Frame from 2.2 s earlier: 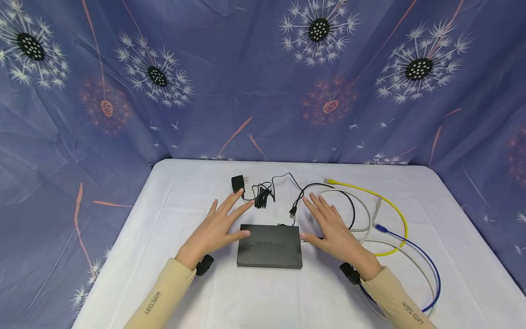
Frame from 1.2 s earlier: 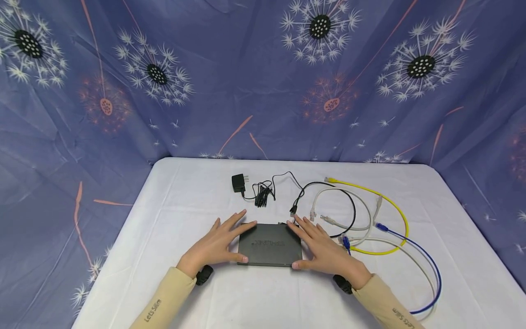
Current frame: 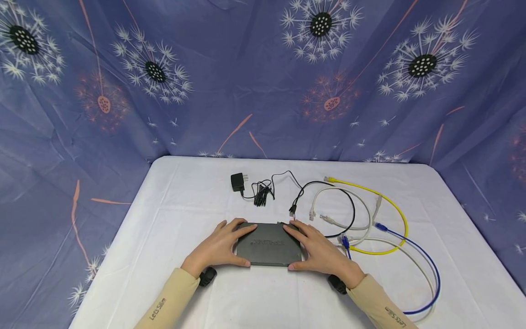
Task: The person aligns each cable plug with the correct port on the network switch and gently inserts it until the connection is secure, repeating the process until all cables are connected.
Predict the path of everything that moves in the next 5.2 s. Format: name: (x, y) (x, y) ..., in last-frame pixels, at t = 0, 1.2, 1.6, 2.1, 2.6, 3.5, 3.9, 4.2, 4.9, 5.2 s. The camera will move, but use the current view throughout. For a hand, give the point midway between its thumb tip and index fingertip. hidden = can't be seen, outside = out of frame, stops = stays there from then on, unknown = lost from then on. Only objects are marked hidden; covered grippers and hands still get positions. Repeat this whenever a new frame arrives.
dark gray network switch: (270, 244) (273, 236) (274, 233) (277, 223) (279, 212) (275, 204) (273, 204) (272, 203) (265, 201) (265, 202)
left hand: (258, 246) (260, 236) (262, 227) (260, 209) (259, 205) (262, 197) (264, 196) (262, 194) (260, 191) (264, 193)
right hand: (291, 248) (297, 241) (300, 239) (303, 232) (304, 226) (296, 220) (292, 222) (290, 224) (288, 234) (286, 239)

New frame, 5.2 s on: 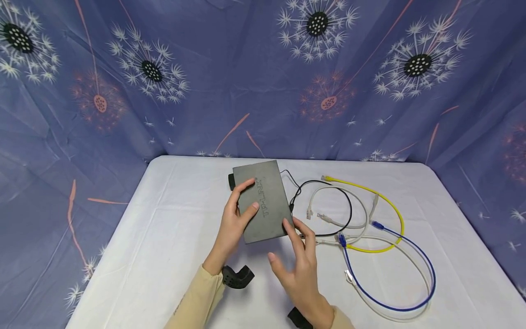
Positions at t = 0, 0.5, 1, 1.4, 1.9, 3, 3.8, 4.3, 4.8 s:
dark gray network switch: (262, 201) (260, 204) (255, 207) (252, 209) (250, 209) (250, 213) stops
black power adapter with cord: (232, 181) (232, 181) (232, 181) (232, 181) (232, 181) (232, 181) (232, 181) (232, 181) (274, 174)
left hand: (261, 192) (259, 194) (255, 196) (253, 198) (250, 199) (252, 204) stops
right hand: (283, 238) (276, 250) (272, 258) (280, 249) (300, 221) (296, 218) (295, 223) stops

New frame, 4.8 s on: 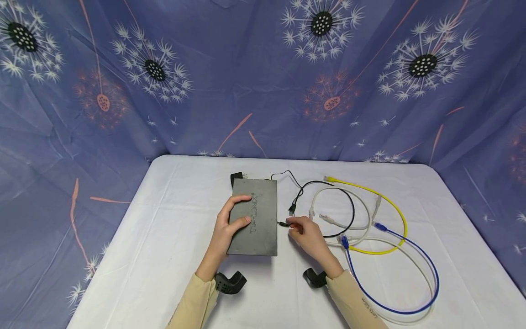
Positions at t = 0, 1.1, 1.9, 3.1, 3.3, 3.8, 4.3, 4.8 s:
dark gray network switch: (253, 217) (254, 218) (256, 222) (261, 228) (262, 229) stops
black power adapter with cord: (278, 175) (275, 178) (271, 181) (266, 183) stops
left hand: (255, 206) (257, 209) (258, 212) (262, 217) (263, 218) stops
right hand: (294, 226) (300, 217) (308, 208) (307, 201) stops

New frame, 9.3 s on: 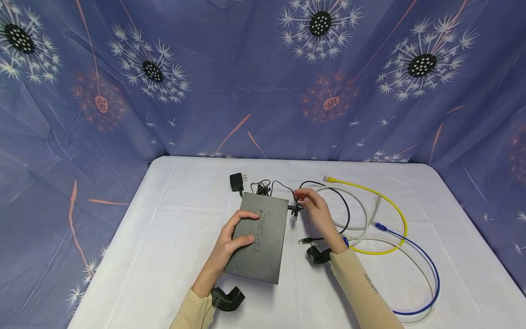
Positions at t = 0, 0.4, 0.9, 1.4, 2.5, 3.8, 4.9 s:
black ethernet cable: (331, 187) (330, 186) (328, 185) (326, 182) (332, 166) (361, 201) (356, 201)
right hand: (303, 195) (303, 190) (304, 185) (306, 187) (315, 188) (308, 203) (305, 206)

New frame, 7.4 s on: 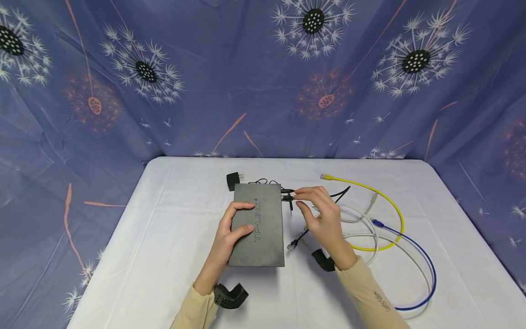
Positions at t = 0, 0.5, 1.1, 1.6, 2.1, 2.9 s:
right hand: (300, 200) (316, 200) (330, 207) (328, 211) (327, 220) (320, 234)

